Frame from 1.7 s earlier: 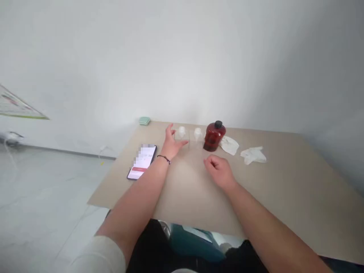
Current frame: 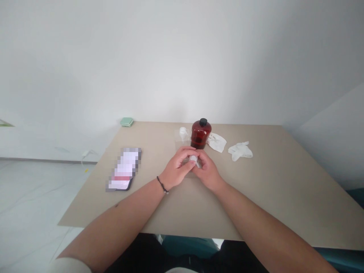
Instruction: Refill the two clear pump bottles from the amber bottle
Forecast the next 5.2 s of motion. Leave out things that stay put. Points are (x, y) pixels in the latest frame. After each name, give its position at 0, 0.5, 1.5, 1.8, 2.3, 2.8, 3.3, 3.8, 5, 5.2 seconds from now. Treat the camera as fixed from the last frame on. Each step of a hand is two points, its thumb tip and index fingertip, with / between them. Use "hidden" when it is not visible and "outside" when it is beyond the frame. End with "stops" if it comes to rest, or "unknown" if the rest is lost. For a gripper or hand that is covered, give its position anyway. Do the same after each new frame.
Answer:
left hand: (196, 160)/(199, 156) (198, 161)/(195, 158) (197, 160)/(195, 158) (195, 159)/(195, 158) (195, 163)/(190, 157) (192, 160)/(197, 156) stops

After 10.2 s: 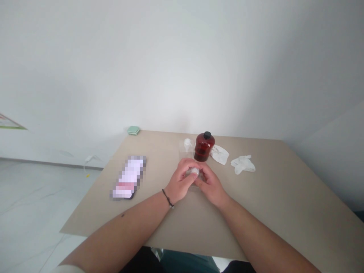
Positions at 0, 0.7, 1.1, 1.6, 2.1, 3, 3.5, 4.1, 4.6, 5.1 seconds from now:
white pump head with tube: (195, 171) (195, 171) (195, 171) (195, 171) (195, 171) (195, 171) (195, 171) (195, 171) (195, 171) (223, 165)
left hand: (197, 172)/(200, 169) (197, 172)/(200, 169) (196, 172)/(200, 168) (196, 172)/(200, 169) (196, 172)/(200, 168) (197, 172)/(200, 169) (197, 172)/(200, 169) (196, 172)/(201, 169) (197, 174)/(201, 166) (206, 191)/(190, 152)
right hand: (192, 176)/(191, 167) (192, 176)/(191, 167) (192, 176)/(191, 166) (192, 176)/(190, 166) (191, 176)/(191, 166) (191, 176)/(191, 166) (191, 176)/(191, 167) (193, 177)/(190, 167) (193, 176)/(192, 166) (224, 166)/(221, 161)

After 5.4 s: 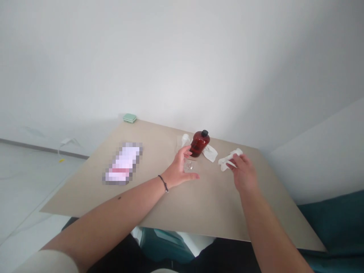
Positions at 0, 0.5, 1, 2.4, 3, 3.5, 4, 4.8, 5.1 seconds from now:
white pump head with tube: (233, 155) (212, 160) stops
amber bottle: (200, 144) (200, 144) (200, 144) (205, 145) (225, 200) (200, 220) (198, 198) stops
black screw cap: (205, 133) (205, 133) (205, 133) (211, 132) (240, 187) (220, 216) (208, 193) stops
left hand: (201, 178)/(190, 147) (200, 178)/(190, 147) (192, 162)/(186, 145) (178, 155)/(177, 145) (203, 209)/(196, 172) (213, 254)/(202, 199) (209, 222)/(198, 184) stops
right hand: (234, 153)/(232, 154) (217, 162)/(209, 161) (222, 161)/(218, 153) (203, 145)/(212, 131) (226, 209)/(235, 181) (214, 214)/(221, 217) (201, 190)/(210, 198) (200, 187)/(207, 194) (201, 191)/(208, 193)

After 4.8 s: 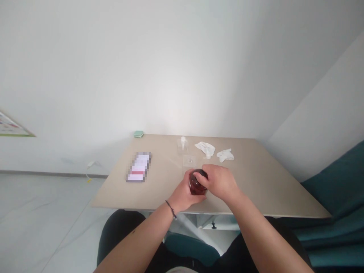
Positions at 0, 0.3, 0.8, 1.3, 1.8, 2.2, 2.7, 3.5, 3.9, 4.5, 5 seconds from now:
black screw cap: (202, 174) (204, 175) (206, 173) (205, 172) (204, 172) (205, 172) (205, 171) (205, 171) (214, 166) (219, 167) (223, 168)
right hand: (196, 172)/(204, 177) (197, 174)/(204, 176) (199, 175)/(196, 170) (198, 177)/(200, 169) (205, 174)/(199, 170) (207, 175)/(202, 167) (202, 177)/(203, 165) (201, 176)/(200, 170) (213, 168)/(213, 165) (224, 164)/(221, 168) (231, 178)/(229, 180)

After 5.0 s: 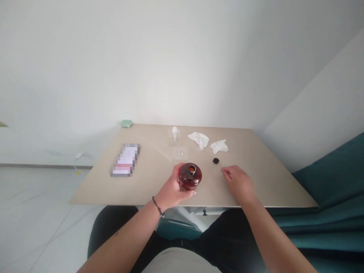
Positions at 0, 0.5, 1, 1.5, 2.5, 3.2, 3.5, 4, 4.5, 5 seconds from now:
clear square plastic bottle: (180, 155) (180, 155) (179, 155) (174, 145) (180, 148) stops
amber bottle: (189, 177) (191, 177) (196, 171) (198, 143) (199, 145) (198, 147) (198, 147) stops
left hand: (196, 193)/(188, 165) (191, 197)/(178, 159) (183, 163)/(177, 143) (176, 153)/(169, 137) (181, 156)/(175, 140) (182, 157)/(179, 139) stops
right hand: (224, 170)/(221, 172) (196, 193)/(198, 162) (190, 180)/(201, 157) (192, 150)/(200, 133) (197, 150)/(198, 136) (200, 152)/(195, 139) (201, 151)/(195, 139) (202, 150)/(195, 139) stops

